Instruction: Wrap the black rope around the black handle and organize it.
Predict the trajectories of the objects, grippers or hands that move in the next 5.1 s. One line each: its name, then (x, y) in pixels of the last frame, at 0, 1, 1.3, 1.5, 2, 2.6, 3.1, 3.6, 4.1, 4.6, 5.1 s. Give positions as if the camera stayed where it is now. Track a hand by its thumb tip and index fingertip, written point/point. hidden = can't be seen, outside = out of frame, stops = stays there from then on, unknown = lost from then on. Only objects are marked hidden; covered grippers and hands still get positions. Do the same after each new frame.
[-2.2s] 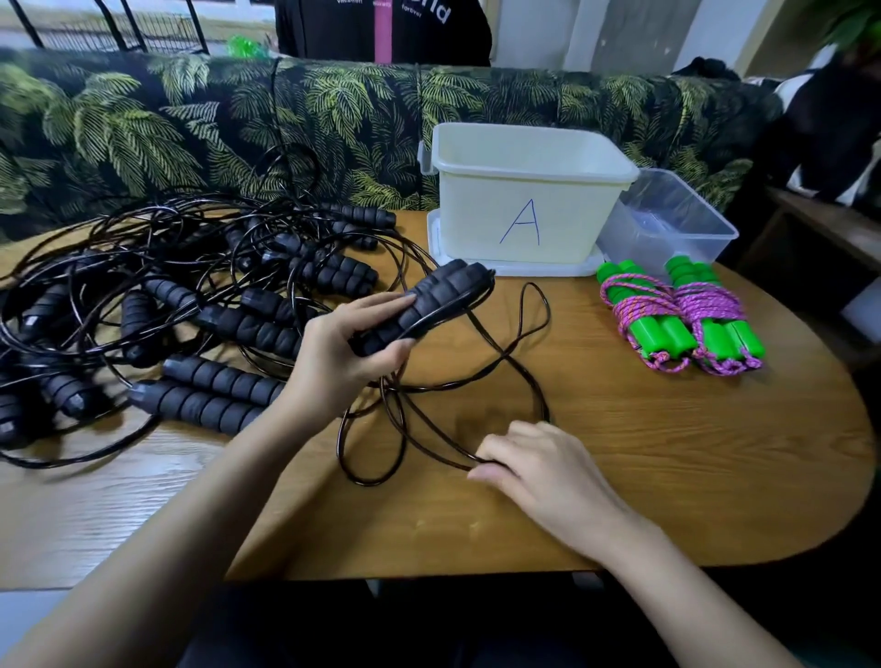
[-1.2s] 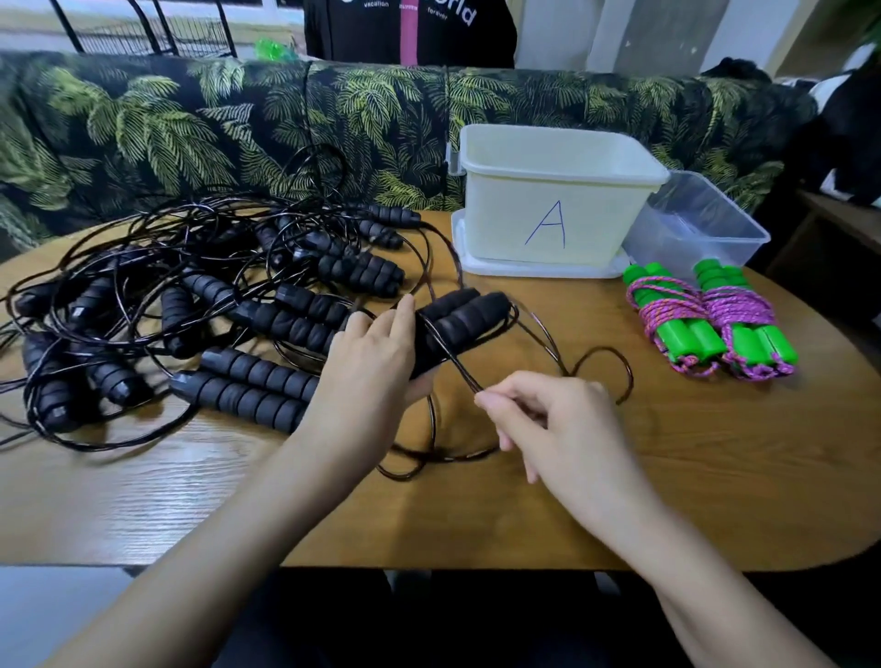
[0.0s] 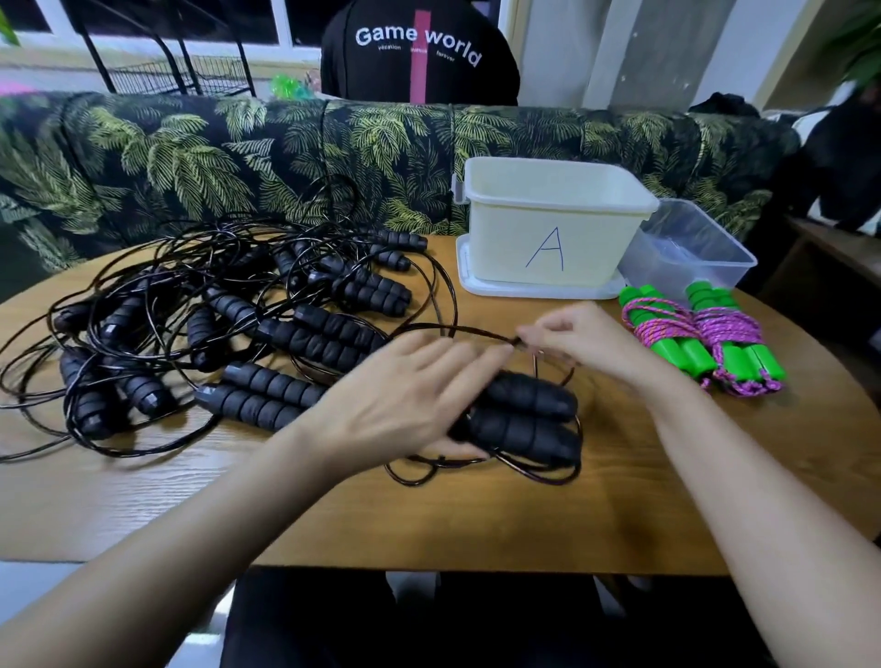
black jump rope with foam handles: (489, 413) (449, 321) (415, 303) (385, 290) (461, 385) (437, 321) (447, 335) (446, 334) (486, 295) (506, 302) (501, 292)
left hand: (498, 438)/(493, 331) (489, 360)/(435, 283) (432, 320)/(395, 273) (398, 305)/(362, 258) (491, 419)/(450, 317) (478, 367)/(401, 317) (480, 375)/(433, 301) (399, 228)/(429, 301) (504, 369)/(492, 323) (481, 333)/(476, 291) (483, 318)/(480, 281)
right hand: (507, 330)/(531, 360) (473, 430)/(470, 408) (490, 413)/(495, 403) (527, 393)/(538, 419) (502, 257)/(511, 299) (477, 355)/(478, 393) (460, 364)/(482, 366) (479, 349)/(467, 294) (510, 314)/(510, 295) (541, 310)/(512, 318) (525, 296)/(530, 250)

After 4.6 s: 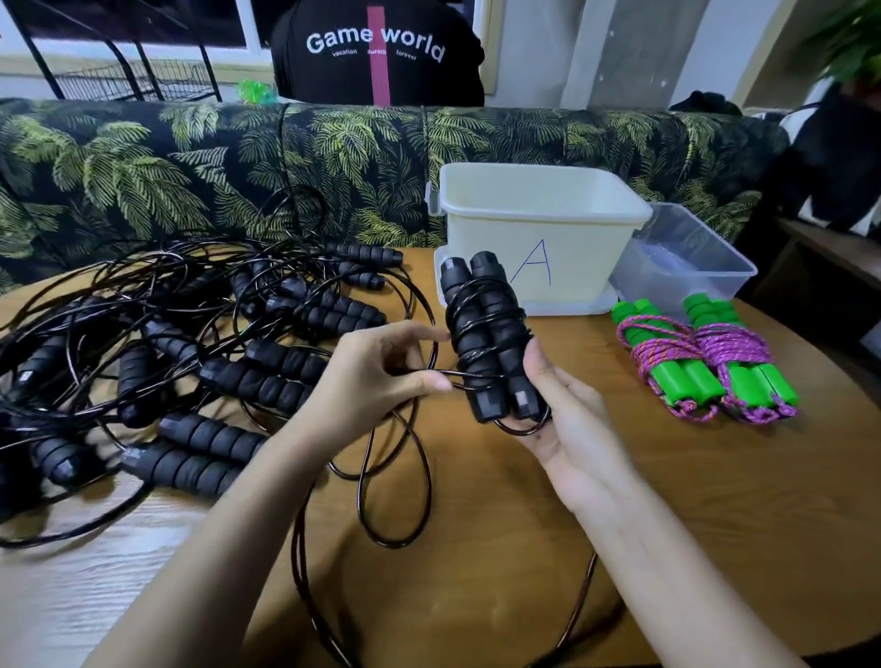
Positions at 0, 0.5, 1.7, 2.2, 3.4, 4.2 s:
black jump rope with foam handles: (489, 337) (482, 324) (566, 329) (507, 370) (466, 359) (473, 348)
left hand: (459, 378)/(453, 324) (463, 353)/(458, 310) (420, 320)/(400, 313) (485, 442)/(479, 363) (457, 360)/(446, 330) (467, 366)/(443, 320)
right hand: (530, 347)/(497, 352) (511, 328)/(515, 275) (539, 374)/(569, 283) (495, 412)/(508, 333) (474, 377)/(492, 321) (449, 400)/(494, 322)

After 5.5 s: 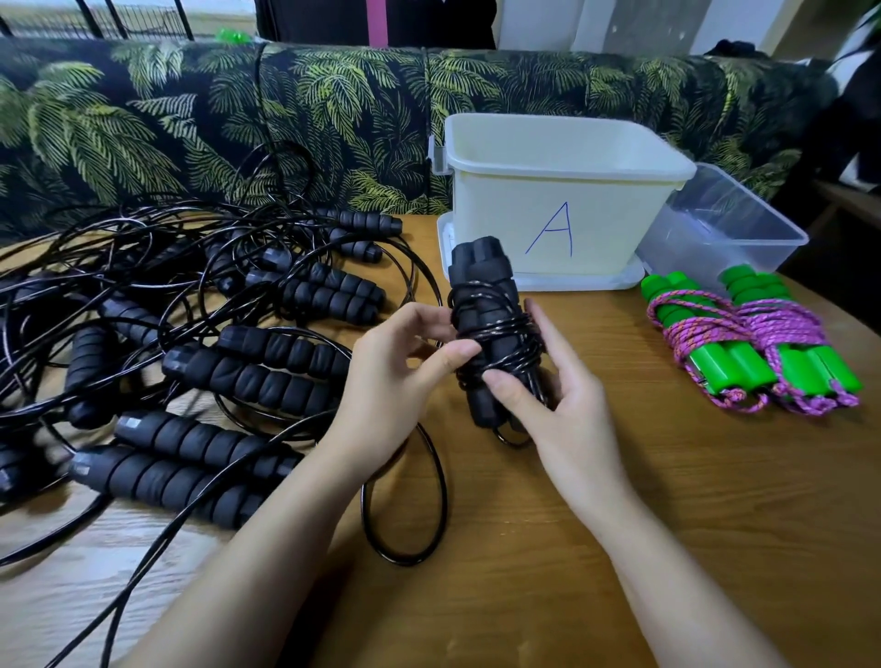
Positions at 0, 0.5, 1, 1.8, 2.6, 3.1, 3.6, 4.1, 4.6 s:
black jump rope with foam handles: (493, 332) (498, 326) (488, 333) (510, 336) (488, 346) (495, 341) (487, 350) (513, 342) (486, 353)
left hand: (485, 339)/(462, 319) (460, 331)/(459, 292) (471, 337)/(458, 309) (478, 349)/(470, 312) (476, 351)/(459, 330) (464, 327)/(451, 314) (478, 345)/(463, 315) (484, 359)/(477, 307) (460, 331)/(468, 320)
right hand: (479, 376)/(518, 296) (509, 357)/(533, 290) (514, 355)/(523, 295) (481, 379)/(524, 302) (471, 391)/(510, 300) (492, 372)/(522, 298) (512, 366)/(502, 308) (477, 383)/(537, 307) (484, 385)/(495, 331)

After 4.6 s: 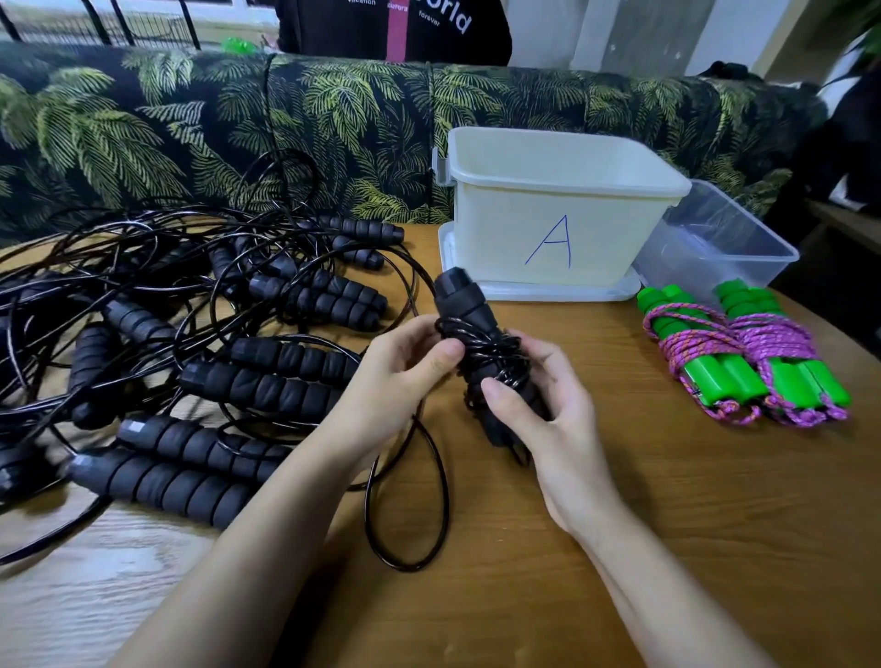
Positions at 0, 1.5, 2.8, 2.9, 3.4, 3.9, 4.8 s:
black jump rope with foam handles: (487, 361) (516, 352) (491, 349) (490, 349) (481, 351) (504, 352) (511, 349)
left hand: (462, 339)/(470, 329) (499, 378)/(489, 322) (462, 336)/(445, 276) (451, 327)/(441, 278) (463, 336)/(437, 291) (485, 360)/(466, 309) (523, 375)/(457, 261)
right hand: (485, 391)/(496, 339) (466, 400)/(544, 320) (496, 383)/(521, 310) (501, 376)/(520, 311) (516, 366)/(522, 307) (458, 400)/(535, 300) (498, 387)/(516, 308)

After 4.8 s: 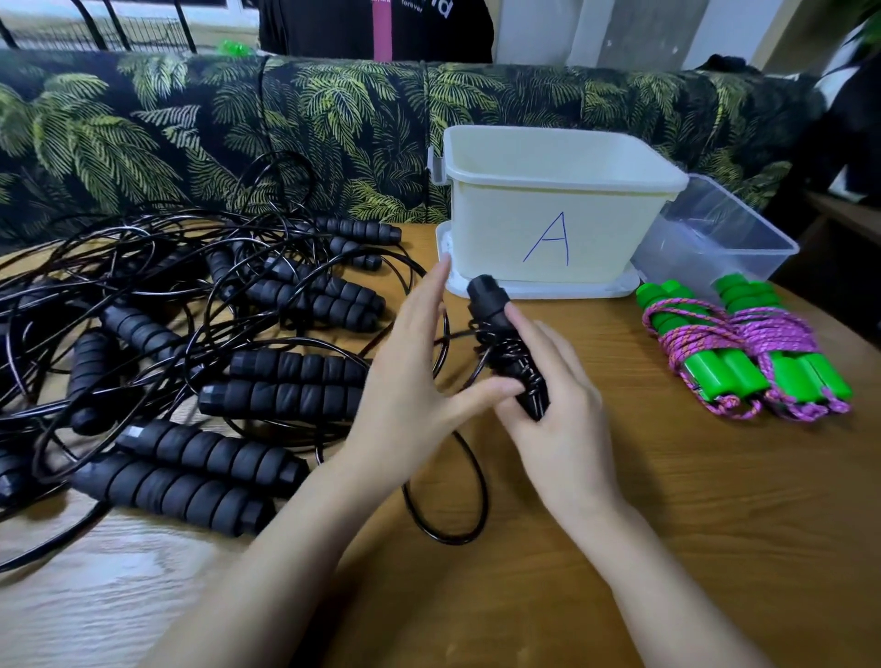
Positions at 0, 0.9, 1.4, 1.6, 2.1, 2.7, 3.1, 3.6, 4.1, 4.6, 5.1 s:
black jump rope with foam handles: (508, 347) (483, 373) (490, 365) (489, 373) (497, 374) (499, 371) (488, 381) (493, 402) (488, 386) (479, 383) (463, 394)
left hand: (519, 373)/(452, 260) (437, 318)/(412, 353) (449, 322)/(431, 334) (441, 327)/(451, 312) (435, 322)/(457, 324) (453, 340)/(450, 368) (429, 344)/(439, 328) (433, 382)/(461, 358) (430, 340)/(457, 342) (446, 310)/(448, 316) (423, 318)/(456, 337)
right hand: (495, 386)/(512, 306) (491, 384)/(491, 317) (472, 418)/(505, 309) (474, 427)/(498, 317) (484, 431)/(503, 312) (485, 428)/(509, 316) (479, 435)/(496, 323) (470, 456)/(486, 326) (469, 442)/(493, 320) (455, 436)/(492, 316) (442, 450)/(478, 341)

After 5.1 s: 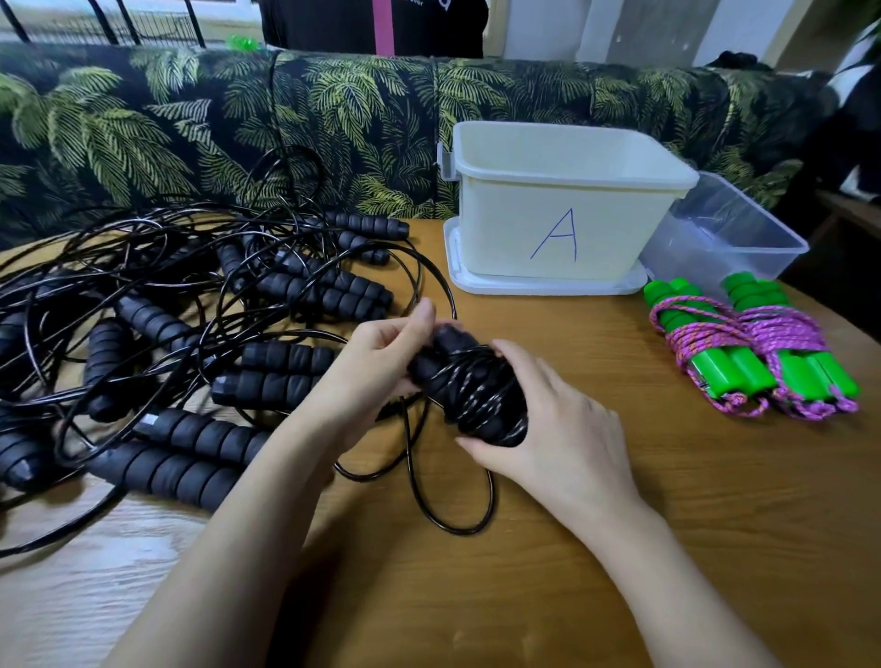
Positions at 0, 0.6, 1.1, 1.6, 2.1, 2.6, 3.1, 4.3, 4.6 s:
black jump rope with foam handles: (472, 387) (479, 374) (615, 313) (641, 326) stops
black jump rope with foam handles: (278, 375) (278, 375) (278, 375) (278, 375) (297, 382) (390, 262) (468, 376) (443, 502) (441, 466)
left hand: (433, 311)/(466, 331) (442, 320)/(443, 289) (455, 352)/(442, 326) (399, 397)/(401, 376) (245, 458)/(242, 438) (287, 425)/(288, 389) (447, 427)/(425, 358) (425, 577)/(430, 474) (425, 529)/(432, 440)
right hand: (450, 442)/(487, 336) (467, 428)/(503, 333) (599, 337)/(651, 294) (490, 356)/(501, 301) (316, 414)/(327, 343) (335, 284)/(361, 266) (483, 381)/(443, 383) (548, 448)/(551, 438) (590, 379)/(600, 380)

